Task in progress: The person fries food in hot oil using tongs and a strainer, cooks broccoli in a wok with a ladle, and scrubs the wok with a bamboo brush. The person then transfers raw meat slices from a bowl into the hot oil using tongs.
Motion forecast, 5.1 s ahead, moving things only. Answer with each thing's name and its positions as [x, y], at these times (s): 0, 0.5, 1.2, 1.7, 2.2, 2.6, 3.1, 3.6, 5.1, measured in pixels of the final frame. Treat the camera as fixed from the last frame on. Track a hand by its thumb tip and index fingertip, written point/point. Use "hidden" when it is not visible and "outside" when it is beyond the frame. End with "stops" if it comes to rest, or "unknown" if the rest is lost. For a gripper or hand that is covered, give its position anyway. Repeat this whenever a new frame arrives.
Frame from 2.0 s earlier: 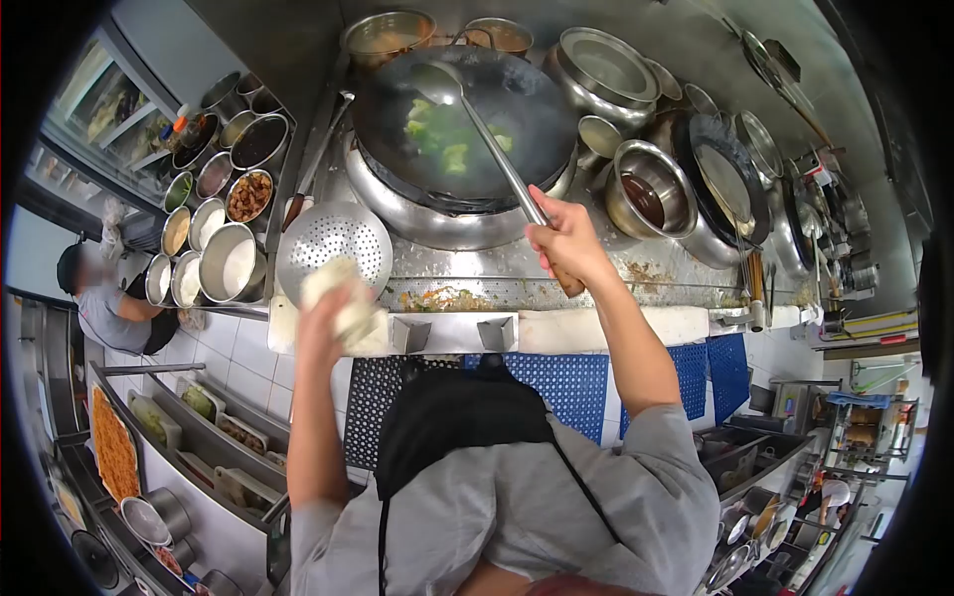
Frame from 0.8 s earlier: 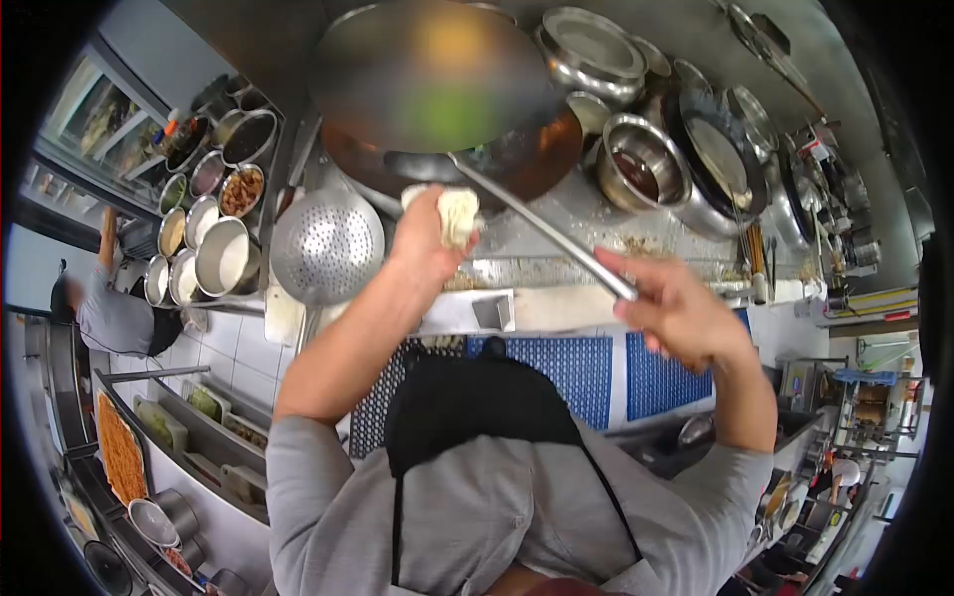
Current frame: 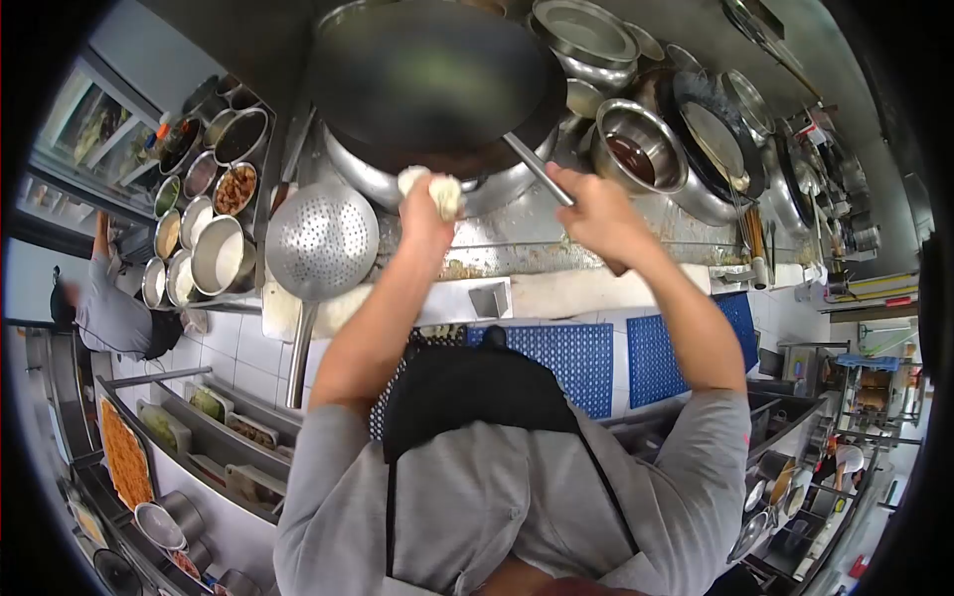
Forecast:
long steel ladle with wooden handle: [529, 158] [490, 108] [534, 142] [522, 188] [525, 200] [549, 170] [524, 187] [545, 179] [584, 151]
white cloth: [437, 191] [435, 166] [445, 189] [444, 190] [433, 190] [451, 247] [444, 193] [450, 244] [421, 231]
black wok: [443, 98] [441, 96] [446, 97] [447, 110] [444, 108] [442, 122] [451, 107] [447, 121] [461, 83]
broccoli florets: [435, 101] [435, 101] [447, 96] [440, 106] [447, 101] [453, 46] [460, 96] [450, 30] [460, 58]
left hand: [430, 182]/[440, 183] [430, 148]/[435, 152] [438, 179]/[447, 178] [433, 164]/[448, 167] [422, 165]/[436, 169] [442, 218]/[451, 213] [431, 172]/[444, 174] [444, 215]/[448, 212] [432, 216]/[424, 202]
right hand: [571, 229]/[556, 181] [527, 167]/[525, 137] [591, 226]/[579, 180] [603, 264]/[583, 214] [609, 265]/[586, 211] [615, 231]/[599, 177] [607, 282]/[584, 229] [616, 259]/[604, 205] [609, 218]/[613, 195]

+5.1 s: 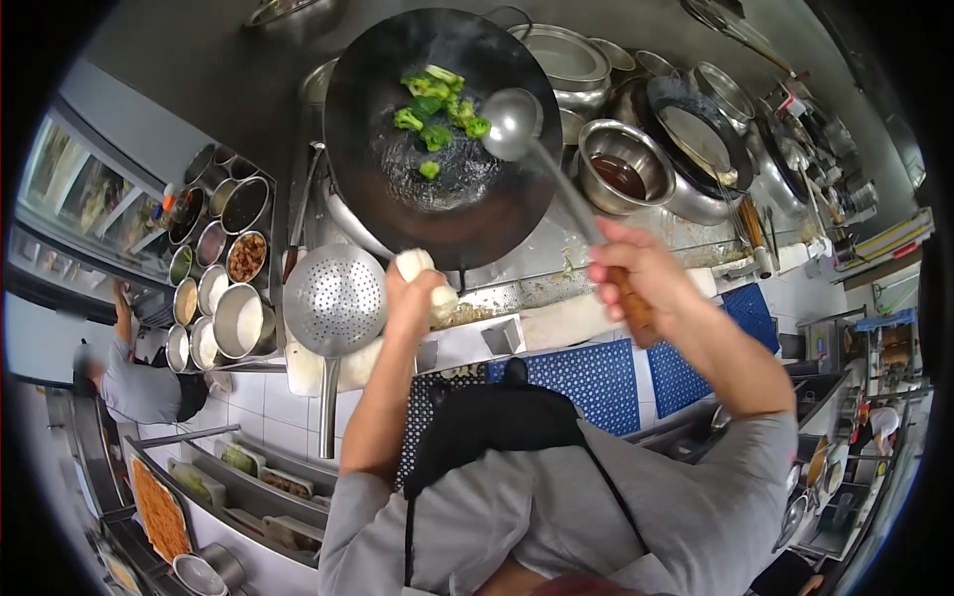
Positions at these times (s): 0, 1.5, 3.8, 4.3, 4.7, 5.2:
long steel ladle with wooden handle: [563, 189] [470, 240] hidden hidden [825, 502] [722, 148]
white cloth: [428, 283] [397, 262] hidden hidden [404, 209] [435, 222]
black wok: [443, 139] [420, 169] hidden hidden [425, 147] [433, 146]
broccoli florets: [438, 113] [384, 176] hidden [792, 520] stops
left hand: [435, 268]/[426, 256] [394, 238]/[399, 245] unknown
right hand: [595, 251]/[599, 225] [527, 276]/[487, 275] unknown

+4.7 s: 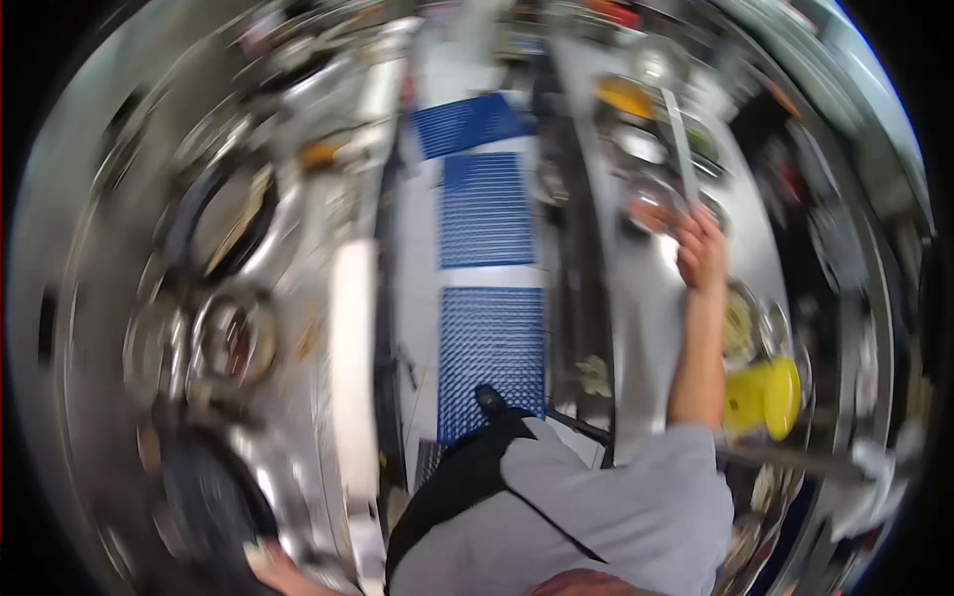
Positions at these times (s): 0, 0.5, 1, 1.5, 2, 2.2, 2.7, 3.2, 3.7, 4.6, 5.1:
long steel ladle with wooden handle: [678, 142] [142, 383] [140, 369] [174, 468] [237, 496] stops
white cloth: [256, 556] [263, 545] outside [455, 559] [429, 572] outside outside outside outside [250, 430] [259, 419]
perforated steel skimmer: outside outside outside outside outside outside outside outside [185, 569] [199, 365] [202, 360]
mesh strainer with wire handle: [228, 216] [228, 216] [228, 216] [228, 216] [228, 216] [229, 214] [227, 160] [223, 210] [174, 221] [224, 164] [223, 218]
pale fried food pieces: hidden hidden hidden hidden hidden hidden [209, 236] [198, 239] [180, 260] [197, 248] [194, 233]
left hand: [262, 545]/[259, 543] [249, 548]/[251, 542] outside [447, 556]/[451, 554] [424, 569]/[421, 569] outside outside outside outside [238, 429]/[244, 413] [244, 418]/[250, 401]
right hand: [682, 213]/[660, 198] [181, 377]/[177, 373] [141, 368]/[143, 366] [170, 461]/[176, 466] [243, 459]/[243, 456] [244, 276]/[245, 257] [265, 171]/[269, 169] [263, 229]/[260, 234] [242, 224]/[244, 229] [256, 197]/[258, 204] [267, 225]/[259, 231]

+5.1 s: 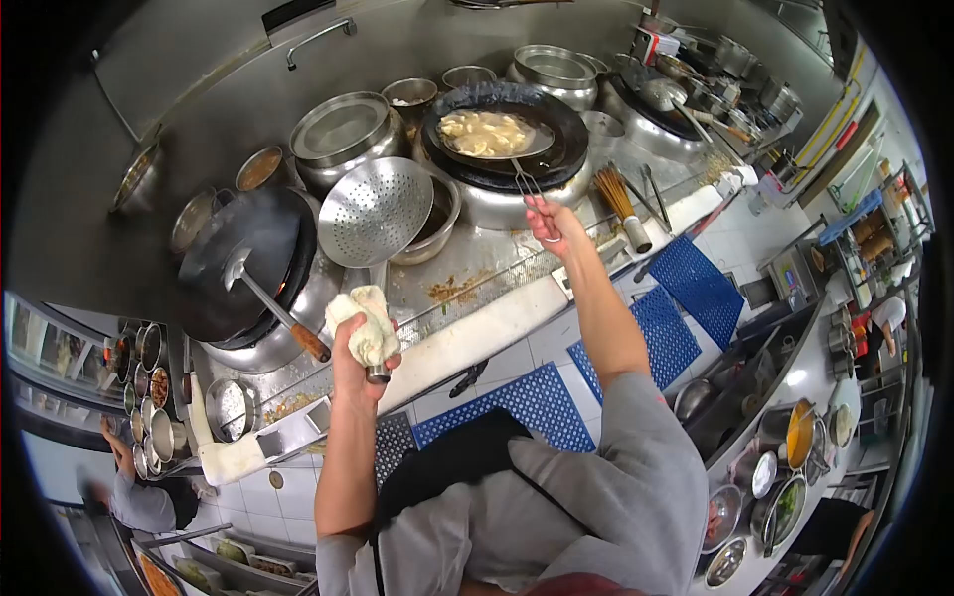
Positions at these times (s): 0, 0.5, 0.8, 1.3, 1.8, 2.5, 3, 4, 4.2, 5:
long steel ladle with wooden handle: [271, 302] [271, 302] [271, 302] [271, 302] [271, 302] [271, 302] [271, 302] [271, 302] [258, 302] [318, 140]
white cloth: [365, 325] [376, 311] [384, 272] [393, 255] [390, 274] [381, 281] [368, 291] [314, 408] [261, 443] [224, 481]
perforated steel skimmer: [376, 212] [382, 208] [384, 186] [384, 182] [388, 196] [391, 202] [379, 190] [394, 198] stops
mesh strainer with wire handle: [504, 134] [516, 117] [522, 117] [443, 140] [419, 144] [399, 142] [432, 156] [419, 193] stops
pale fried food pieces: [486, 133] [508, 115] [512, 114] [418, 162] [410, 187] [390, 205] [376, 198] [392, 205] stops
left hand: [358, 312]/[375, 303] [369, 295]/[386, 290] [380, 261]/[393, 262] [395, 241]/[405, 249] [389, 262]/[402, 264] [378, 270]/[390, 271] [365, 280]/[379, 277] [328, 415]/[313, 389] [269, 449]/[258, 428] [216, 475]/[221, 469]
right hand: [536, 204]/[526, 199] [533, 190]/[527, 185] [559, 210]/[551, 204] [568, 238]/[554, 232] [548, 249]/[536, 244] [531, 268]/[523, 259] [498, 286]/[487, 279] [314, 350]/[301, 324] [287, 338]/[279, 308] [311, 137]/[315, 139]

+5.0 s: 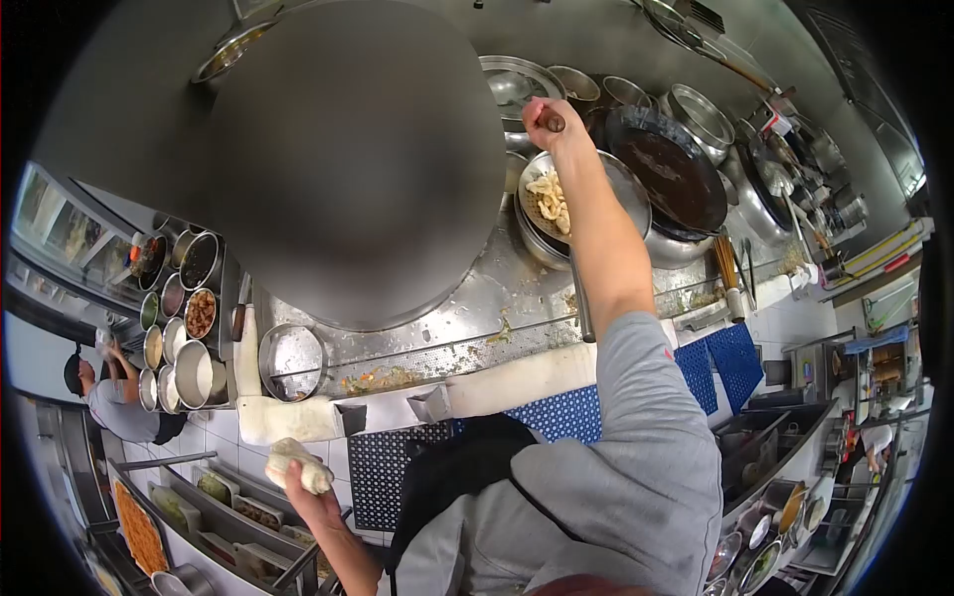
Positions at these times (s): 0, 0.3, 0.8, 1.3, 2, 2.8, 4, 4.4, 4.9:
long steel ladle with wooden handle: [528, 104] [508, 109] [382, 274] [372, 264] [394, 258] [299, 295] [297, 306] [279, 286] [304, 310]
white cloth: [300, 466] [293, 402] [329, 284] [308, 286] [348, 287] [265, 324] [269, 339] [295, 349] [275, 342]
bamboo wok brush: [729, 276] [729, 276] [729, 276] [729, 276] [743, 279] [371, 236] [340, 236] [369, 197] [341, 246]
left hand: [293, 460]/[292, 448] [269, 394]/[304, 381] [321, 275]/[354, 268] [318, 279]/[343, 268] [354, 248]/[385, 238] [250, 300]/[284, 321] [257, 325]/[281, 326] [300, 352]/[296, 337] [256, 324]/[292, 335]
right hand: [530, 101]/[538, 105] [523, 108]/[531, 115] [382, 285]/[371, 295] [730, 293]/[728, 293] [740, 295]/[738, 299] [408, 255]/[401, 232] [368, 238]/[365, 231] [408, 229]/[400, 213] [378, 243]/[374, 233]

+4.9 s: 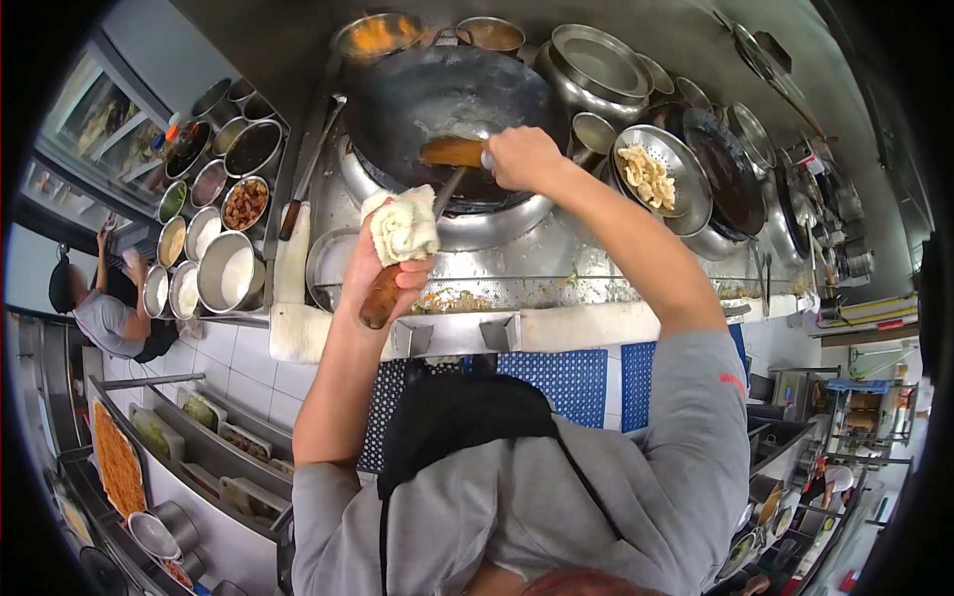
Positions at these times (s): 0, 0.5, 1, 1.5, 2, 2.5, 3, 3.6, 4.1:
long steel ladle with wooden handle: [443, 198] [436, 178] [439, 177] [450, 195] [451, 188] [401, 188] [314, 189] [530, 288] [593, 310]
white cloth: [404, 225] [400, 203] [416, 228] [402, 219] [413, 209] [368, 262] [320, 263] [468, 378] [581, 368]
bamboo wok brush: [462, 152] [482, 144] [496, 151] [492, 114] [502, 144] [539, 144] [521, 181] [570, 248] [631, 362]
left hand: [380, 201]/[434, 218] [388, 184]/[415, 186] [432, 221]/[428, 226] [391, 200]/[419, 207] [395, 187]/[427, 189] [367, 255]/[365, 233] [325, 277]/[309, 249] [470, 393]/[480, 348] [593, 378]/[577, 353]
right hand: [512, 157]/[508, 147] [522, 153]/[521, 138] [537, 164]/[534, 158] [529, 154]/[524, 144] [541, 154]/[537, 142] [565, 160]/[565, 145] [540, 205]/[544, 184] [588, 298]/[559, 289] [648, 423]/[634, 400]

